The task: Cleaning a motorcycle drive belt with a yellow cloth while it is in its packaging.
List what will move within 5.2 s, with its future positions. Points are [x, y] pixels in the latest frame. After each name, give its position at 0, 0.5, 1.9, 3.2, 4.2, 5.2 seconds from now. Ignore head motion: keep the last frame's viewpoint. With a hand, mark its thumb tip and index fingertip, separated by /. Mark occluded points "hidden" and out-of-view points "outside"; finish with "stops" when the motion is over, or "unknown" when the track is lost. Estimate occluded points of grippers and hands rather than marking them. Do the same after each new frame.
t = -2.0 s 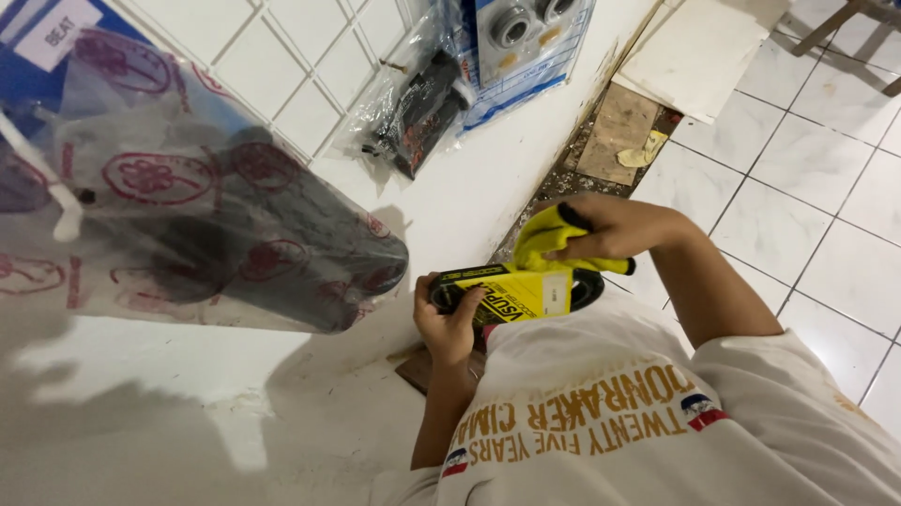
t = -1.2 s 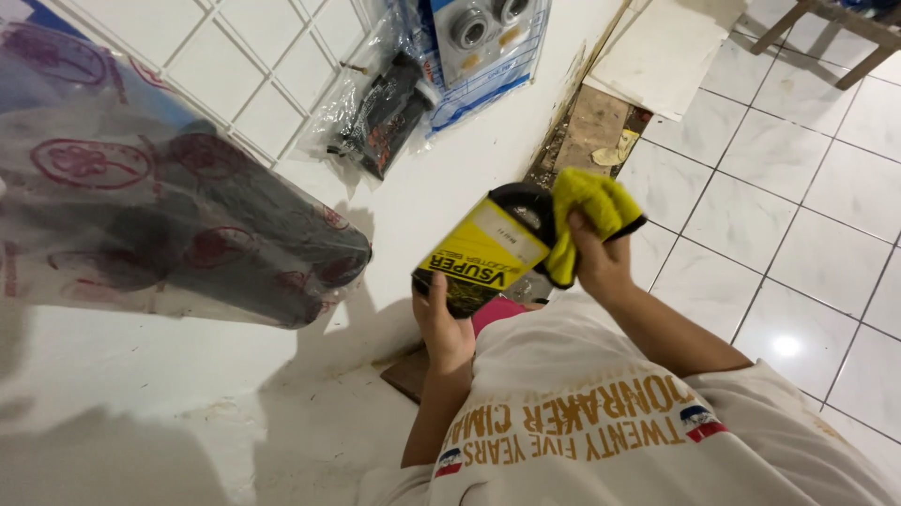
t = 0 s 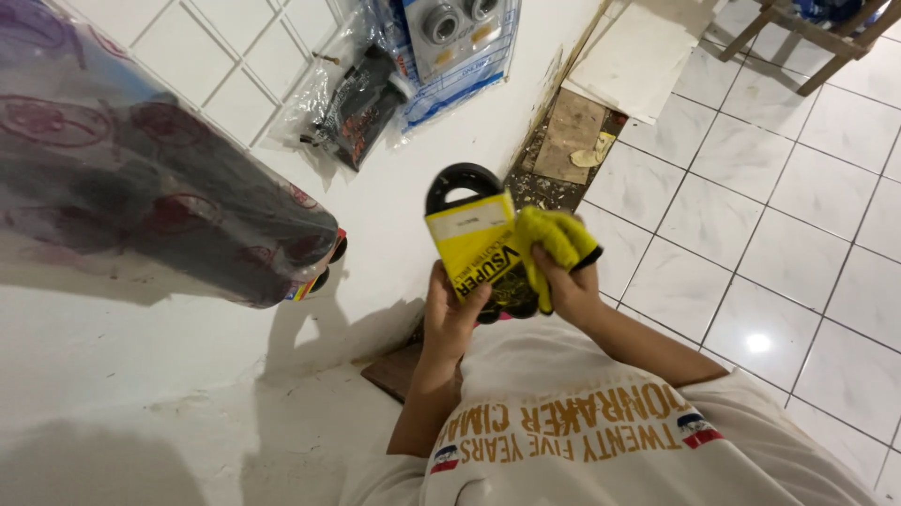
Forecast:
black drive belt in yellow sleeve: [479, 243] [480, 243] [513, 284] [496, 262] [471, 238] [473, 256]
yellow cloth with black trim: [553, 246] [557, 255] [494, 209] [543, 166] [553, 276] [509, 216]
left hand: [484, 284]/[469, 259] [481, 286]/[471, 260] [484, 308]/[483, 270] [469, 290]/[462, 270] [469, 278]/[458, 260] [453, 292]/[479, 257]
right hand: [538, 247]/[542, 222] [540, 255]/[542, 229] [495, 232]/[474, 224] [532, 178]/[517, 144] [528, 300]/[542, 249] [495, 239]/[510, 186]

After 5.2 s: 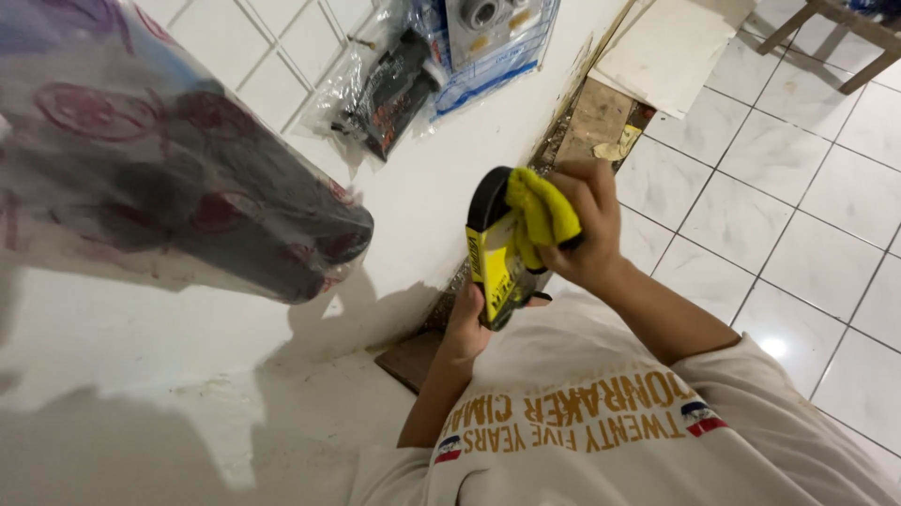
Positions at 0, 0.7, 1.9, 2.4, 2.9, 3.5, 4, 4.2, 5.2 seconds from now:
black drive belt in yellow sleeve: [496, 253] [474, 255] [500, 247] [506, 240] [511, 239] [497, 237] [490, 246] [488, 232] [501, 249]
yellow cloth with black trim: [539, 214] [501, 212] [548, 216] [538, 259] [526, 304] [502, 313] [503, 247] [488, 265] [545, 187]
left hand: [475, 289]/[501, 254] [455, 283]/[480, 245] [460, 272]/[495, 255] [463, 266]/[506, 266] [464, 267]/[505, 273] [454, 267]/[493, 253] [457, 267]/[490, 249] [458, 269]/[485, 253] [464, 272]/[495, 254]
right hand: [524, 237]/[543, 183] [491, 249]/[491, 192] [531, 226]/[537, 192] [524, 284]/[525, 241] [523, 314]/[509, 284] [508, 322]/[486, 284] [498, 259]/[489, 214] [485, 284]/[465, 252] [538, 199]/[542, 152]

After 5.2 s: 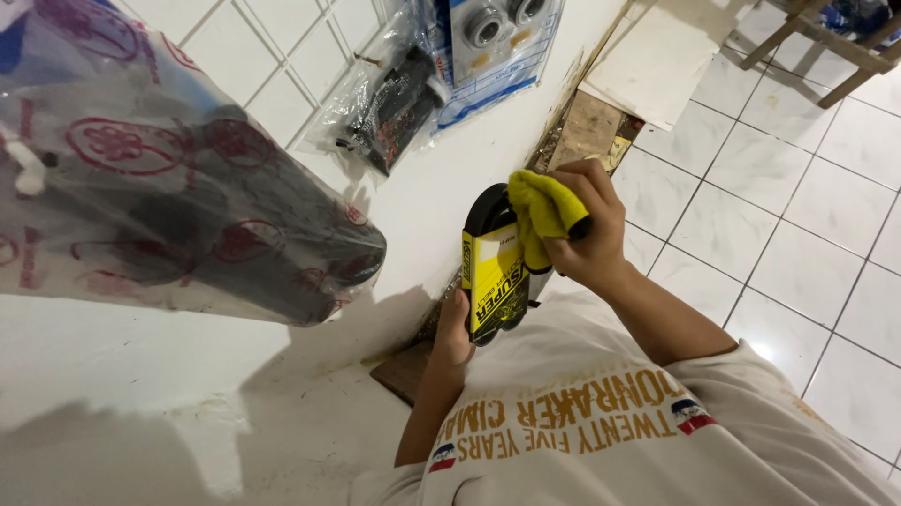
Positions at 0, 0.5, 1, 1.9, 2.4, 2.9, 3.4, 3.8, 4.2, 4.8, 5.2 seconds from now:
black drive belt in yellow sleeve: [496, 267] [485, 257] [475, 250] [467, 250] [457, 248] [447, 245] [434, 242] [439, 244] stops
yellow cloth with black trim: [543, 212] [545, 271] [559, 285] [560, 310] [525, 325] [522, 274] [502, 287] [506, 274] [495, 310] [493, 313] [501, 309]
left hand: [458, 291]/[490, 271] [450, 286]/[496, 266] [440, 284]/[485, 254] [439, 285]/[476, 248] [426, 287]/[469, 251] [420, 285]/[455, 247] [413, 284]/[442, 243] [416, 283]/[448, 247] [413, 283]/[454, 250] stops
right hand: [536, 224]/[541, 177] [549, 286]/[540, 235] [556, 300]/[555, 253] [573, 322]/[547, 278] [531, 338]/[513, 297] [518, 287]/[503, 247] [514, 291]/[488, 263] [519, 294]/[489, 258] [515, 325]/[476, 298] [513, 325]/[477, 298] [514, 312]/[490, 283]

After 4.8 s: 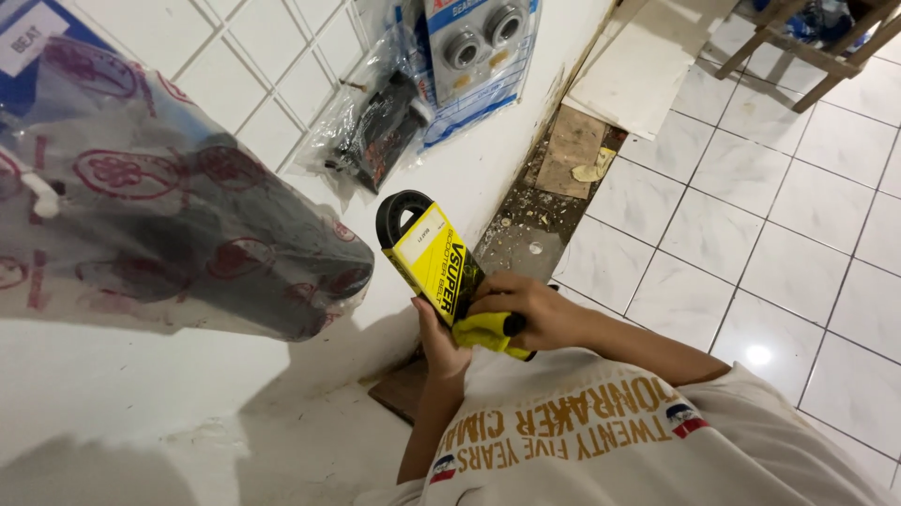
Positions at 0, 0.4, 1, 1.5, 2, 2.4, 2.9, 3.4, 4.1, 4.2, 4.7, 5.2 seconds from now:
black drive belt in yellow sleeve: [432, 261] [436, 263] [472, 262] [470, 263] [463, 262] [446, 262] [437, 261] [424, 259] [443, 261] [442, 261] [453, 263] [462, 268]
yellow cloth with black trim: [487, 332] [494, 328] [523, 355] [535, 340] [513, 347] [503, 334] [496, 310] [475, 331] [494, 285] [502, 269] [494, 322] [494, 352]
left hand: [412, 301]/[447, 268] [415, 304]/[450, 269] [446, 301]/[485, 274] [444, 302]/[476, 271] [434, 301]/[475, 268] [415, 299]/[451, 268] [411, 298]/[447, 270] [401, 300]/[440, 265] [419, 296]/[445, 260] [421, 296]/[445, 261] [426, 297]/[460, 269] [430, 304]/[471, 273]
right hand: [508, 343]/[470, 318] [508, 330]/[482, 303] [529, 359]/[507, 341] [545, 345]/[520, 327] [529, 351]/[496, 332] [520, 343]/[486, 320] [510, 321]/[475, 299] [484, 340]/[453, 320] [489, 298]/[470, 275] [507, 278]/[489, 245] [500, 334]/[469, 314] [496, 359]/[476, 324]

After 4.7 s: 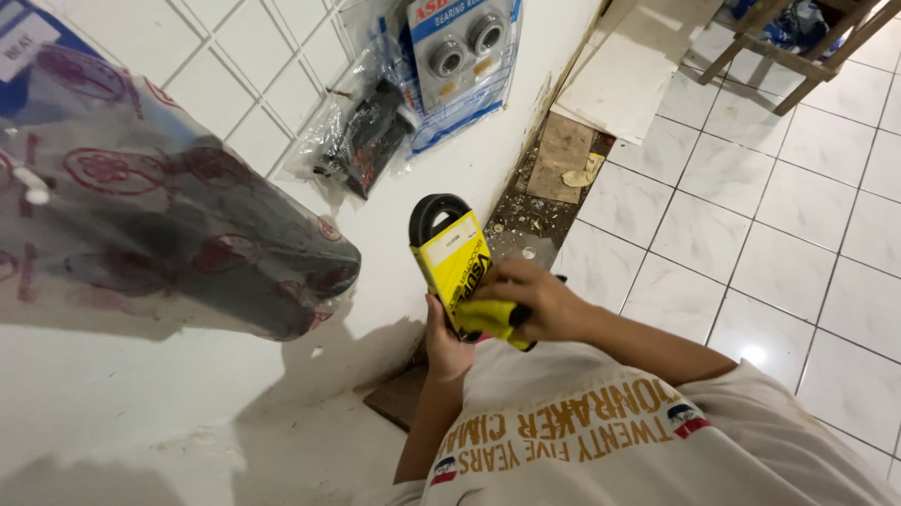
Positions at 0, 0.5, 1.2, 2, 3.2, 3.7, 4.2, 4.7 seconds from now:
black drive belt in yellow sleeve: [452, 263] [461, 268] [439, 261] [450, 259] [473, 257] [474, 269] [480, 280] [483, 279]
yellow cloth with black trim: [493, 319] [493, 348] [491, 318] [478, 331] [469, 305] [480, 280] [498, 252] [501, 249]
left hand: [427, 296]/[460, 269] [431, 303]/[470, 272] [418, 302]/[441, 267] [432, 305]/[465, 279] [476, 312]/[471, 277] [452, 301]/[481, 271] [455, 305]/[488, 276] [469, 301]/[491, 283]
right hand: [499, 331]/[468, 312] [495, 355]/[476, 322] [502, 336]/[496, 283] [482, 342]/[470, 298] [471, 311]/[463, 264] [489, 283]/[481, 237] [506, 250]/[505, 208] [510, 254]/[509, 202]

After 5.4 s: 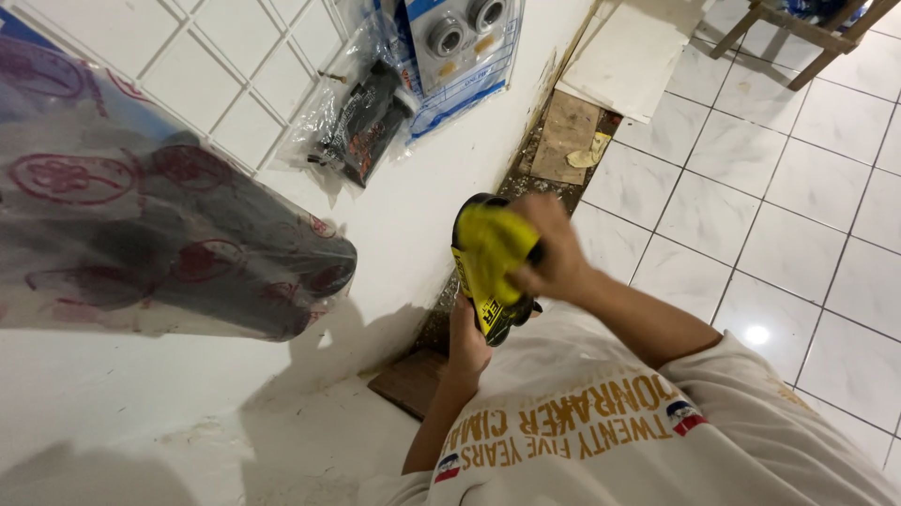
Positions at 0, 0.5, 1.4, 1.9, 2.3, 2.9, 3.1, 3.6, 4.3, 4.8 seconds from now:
black drive belt in yellow sleeve: [484, 274] [489, 274] [499, 259] [489, 254] [486, 252] [490, 250] [487, 260] [488, 252] [481, 253] [476, 257]
yellow cloth with black trim: [497, 247] [511, 238] [513, 287] [491, 290] [498, 269] [495, 285] [507, 243] [503, 273] [502, 260] [503, 227]
left hand: [460, 292]/[492, 273] [461, 296]/[491, 276] [498, 303]/[488, 279] [458, 292]/[488, 277] [462, 292]/[486, 270] [463, 290]/[486, 267] [465, 289]/[490, 270] [465, 287]/[488, 264] [461, 287]/[485, 273] [449, 285]/[480, 266]
right hand: [501, 275]/[485, 222] [506, 260]/[501, 217] [515, 287]/[510, 245] [499, 311]/[483, 257] [505, 268]/[504, 228] [503, 292]/[486, 248] [513, 250]/[504, 208] [519, 278]/[502, 239] [522, 263]/[504, 216] [511, 238]/[500, 198]

